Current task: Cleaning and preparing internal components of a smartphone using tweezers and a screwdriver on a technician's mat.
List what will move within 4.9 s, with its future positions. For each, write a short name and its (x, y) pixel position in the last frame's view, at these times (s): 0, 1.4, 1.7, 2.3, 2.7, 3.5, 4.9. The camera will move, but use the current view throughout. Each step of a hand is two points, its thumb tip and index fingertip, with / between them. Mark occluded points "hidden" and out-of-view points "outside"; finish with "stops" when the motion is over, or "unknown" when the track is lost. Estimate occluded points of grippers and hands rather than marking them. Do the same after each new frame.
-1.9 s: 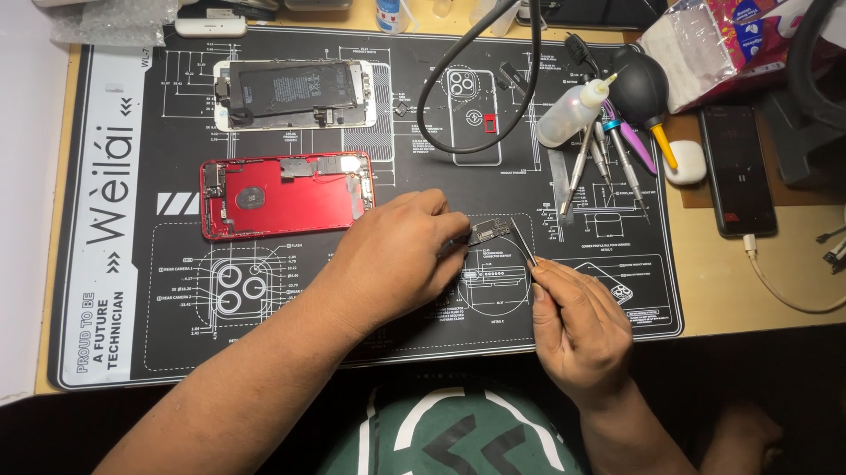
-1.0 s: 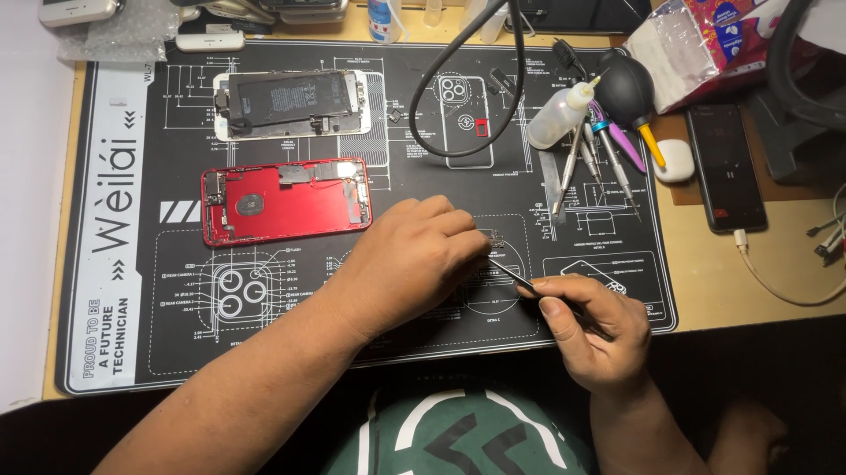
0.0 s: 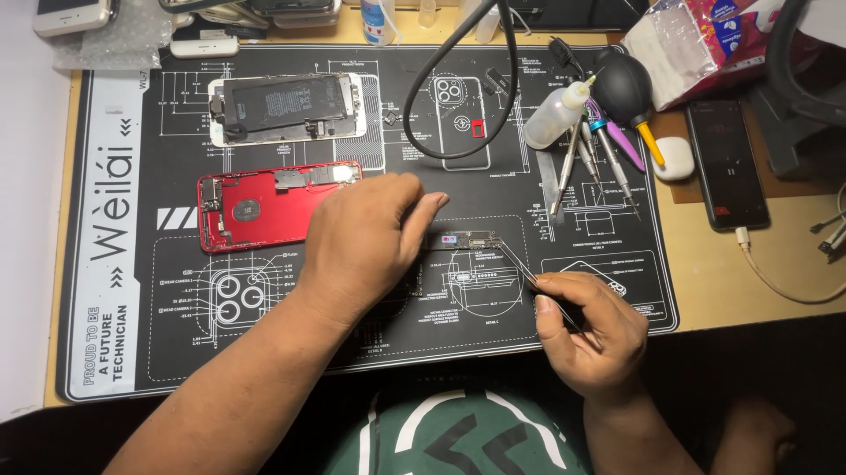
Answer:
phone logic board: (457, 240) (463, 246) (468, 237) (468, 237) (473, 241) (293, 93) (298, 100)
metal tweezers: (539, 286) (542, 298) (542, 294) (565, 267) (564, 266) (568, 250) hidden
red phone back housing: (282, 207) (282, 207) (282, 207) (282, 207) (282, 207) (282, 207) (319, 210)
left hand: (438, 198)/(395, 224) (455, 253)/(446, 246) (464, 217)/(466, 179) (425, 205)/(428, 181) (465, 236)/(440, 248) (287, 106)/(274, 86) (332, 253)/(329, 178)
right hand: (546, 295)/(541, 285) (538, 299)/(535, 291) (541, 296)/(539, 289) (542, 281)/(552, 258) (539, 285)/(550, 261) (547, 285)/(556, 258) (640, 191)/(629, 179)

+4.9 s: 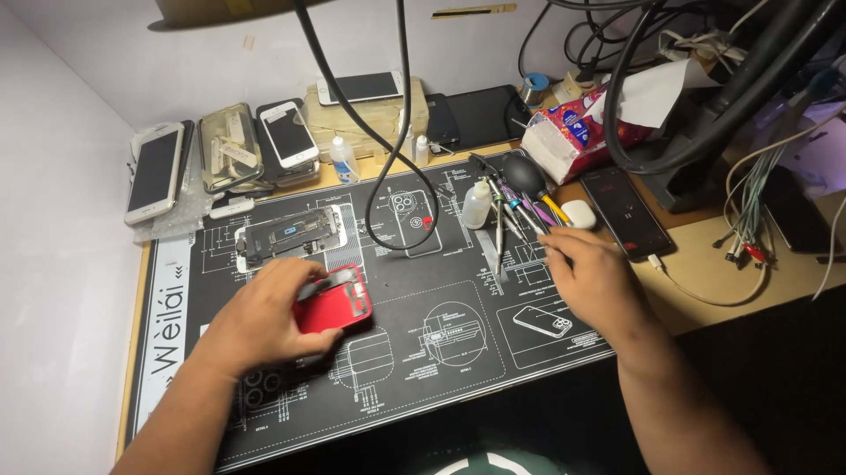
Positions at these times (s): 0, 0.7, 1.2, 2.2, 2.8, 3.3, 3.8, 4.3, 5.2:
red phone back housing: (317, 305) (427, 310) stops
red-capped screwdriver: (513, 224) hidden hidden hidden (508, 215) (550, 223) (575, 180) (575, 172) (499, 180)
green-capped screwdriver: (498, 232) (498, 232) (498, 232) (498, 232) (498, 232) (522, 240) (533, 198) (479, 209) (479, 209)
left hand: (331, 337)/(322, 280) (405, 299)/(410, 270) (378, 284)/(380, 279) (270, 276)/(261, 274) (349, 284)/(353, 273) (349, 283)/(355, 272) (354, 284)/(353, 276) (346, 282)/(353, 270) (335, 283)/(345, 271)
right hand: (549, 244)/(541, 237) (515, 234)/(519, 227) (506, 242)/(512, 246) (530, 228)/(535, 235) (508, 229)/(520, 228) (561, 238)/(559, 217) (596, 188)/(589, 191) (585, 189)/(589, 178) (481, 189)/(487, 180)

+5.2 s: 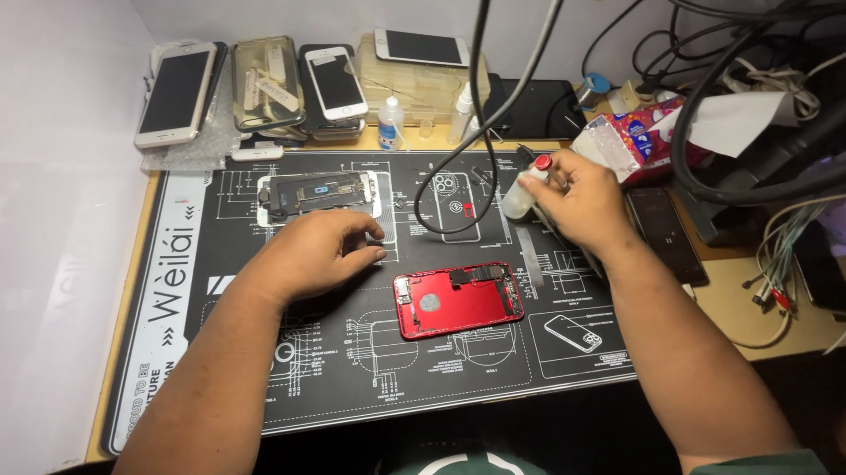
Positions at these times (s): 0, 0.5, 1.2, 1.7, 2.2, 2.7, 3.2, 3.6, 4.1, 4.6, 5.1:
red-capped screwdriver: (555, 175) (461, 114) (540, 87) (520, 109) (566, 179) (546, 241) (576, 222) (591, 235) (599, 257) (619, 277) (592, 206)
clear needle-tip squeeze bottle: (524, 193) (441, 133) (514, 123) (502, 134) stops
left hand: (370, 253)/(381, 242) (363, 247)/(373, 233) (375, 247)/(374, 234) (365, 246)/(376, 231) (362, 244)/(368, 236) (378, 251)/(384, 236) (375, 251)/(380, 236) (456, 293)/(458, 282) (568, 242)/(579, 231) (560, 251)/(575, 231) (561, 240)/(569, 201)
right hand: (533, 182)/(542, 173) (447, 119)/(447, 106) (520, 92)/(540, 101) (510, 119)/(518, 104) (551, 197)/(554, 196) (554, 247)/(564, 243) (572, 231)/(585, 233) (592, 239)/(595, 245) (594, 255)/(598, 265) (608, 273)/(609, 288) (564, 206)/(562, 220)

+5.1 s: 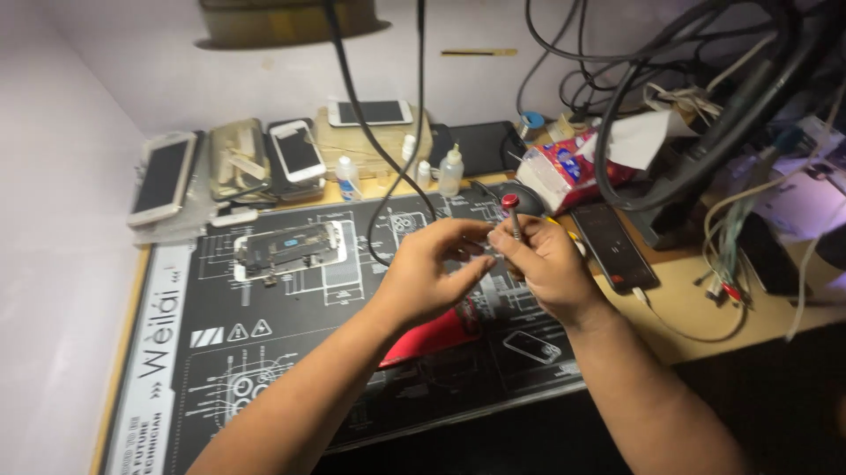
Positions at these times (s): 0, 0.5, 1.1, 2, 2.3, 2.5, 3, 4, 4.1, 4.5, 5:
red phone back housing: (423, 335) (423, 335) (423, 335) (423, 335) (423, 335) (423, 335) (420, 321) (403, 329) stops
red-capped screwdriver: (516, 228) (456, 224) (452, 227) (456, 230) (454, 232) (456, 226) (466, 211) (446, 254) (448, 251) (442, 254) (436, 266)
left hand: (486, 260)/(489, 227) (406, 235)/(412, 229) (413, 257)/(418, 248) (415, 261)/(421, 257) (416, 261)/(422, 257) (414, 258)/(418, 248) (416, 303)/(406, 296) (411, 322)/(409, 297) stops
right hand: (492, 232)/(493, 244) (444, 218)/(425, 244) (442, 222)/(433, 236) (446, 230)/(436, 235) (442, 233)/(432, 238) (444, 229)/(436, 224) (461, 223)/(474, 158) (450, 262)/(441, 213) (449, 259)/(441, 211) (444, 260)/(435, 214) (432, 269)/(422, 251)

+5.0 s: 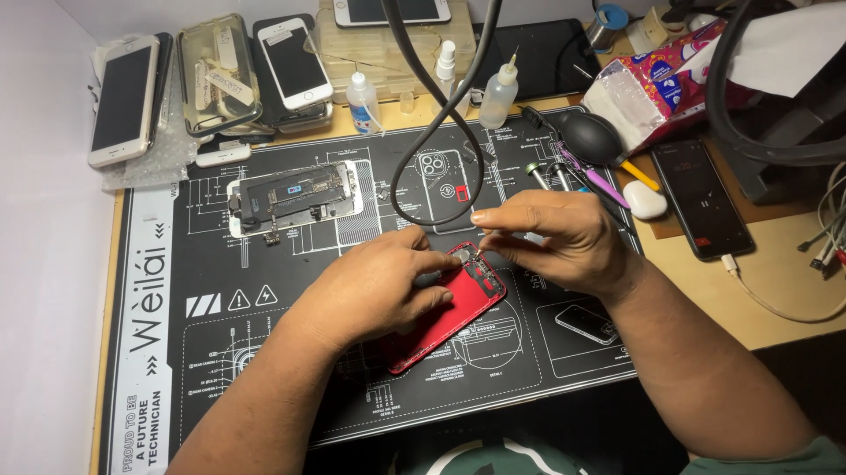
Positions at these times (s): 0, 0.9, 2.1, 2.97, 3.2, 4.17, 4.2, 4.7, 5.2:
red-capped screwdriver: (486, 240) (485, 234) (504, 213) (495, 213) (495, 214) (504, 208) (504, 208) (531, 191) (534, 190)
left hand: (448, 298)/(450, 269) (448, 297)/(451, 268) (447, 289)/(449, 266) (448, 279)/(446, 265) (448, 279)/(446, 264) (445, 258)/(440, 261) (437, 258)/(430, 264) (401, 194)/(400, 191) (381, 174)/(389, 166)
right hand: (481, 242)/(470, 220) (483, 248)/(467, 208) (504, 230)/(502, 158) (494, 224)/(489, 166) (494, 226)/(488, 165) (499, 226)/(498, 158) (500, 226)/(499, 158) (524, 209)/(528, 139) (528, 207)/(533, 137)

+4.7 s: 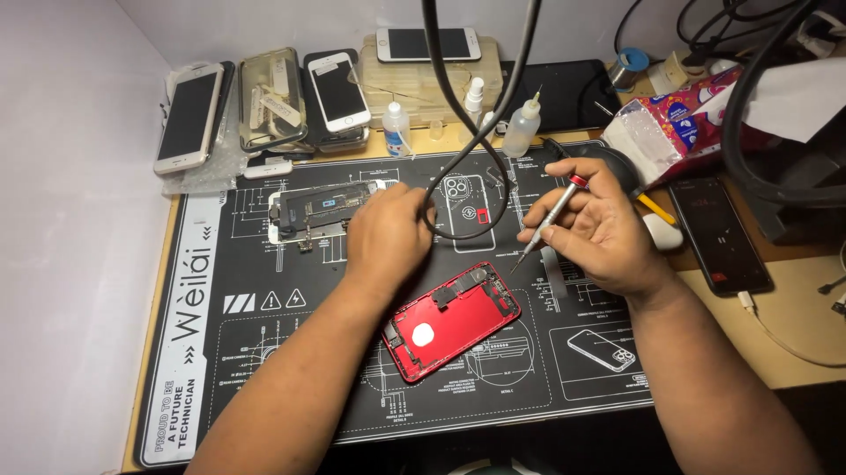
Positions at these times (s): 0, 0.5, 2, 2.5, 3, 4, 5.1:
red-capped screwdriver: (550, 218) (553, 217) (525, 248) (514, 264) (513, 272) (512, 265) (515, 256)
left hand: (427, 213)/(426, 211) (410, 194)/(418, 187) (448, 314)/(445, 288) (449, 325)/(445, 287) (451, 324)/(447, 287) (449, 324)/(445, 287) (446, 317)/(444, 292)
right hand: (543, 233)/(549, 169) (547, 232)/(554, 168) (523, 262)/(510, 214) (505, 279)/(489, 245) (517, 271)/(496, 256) (520, 264)/(497, 234) (520, 267)/(497, 214)

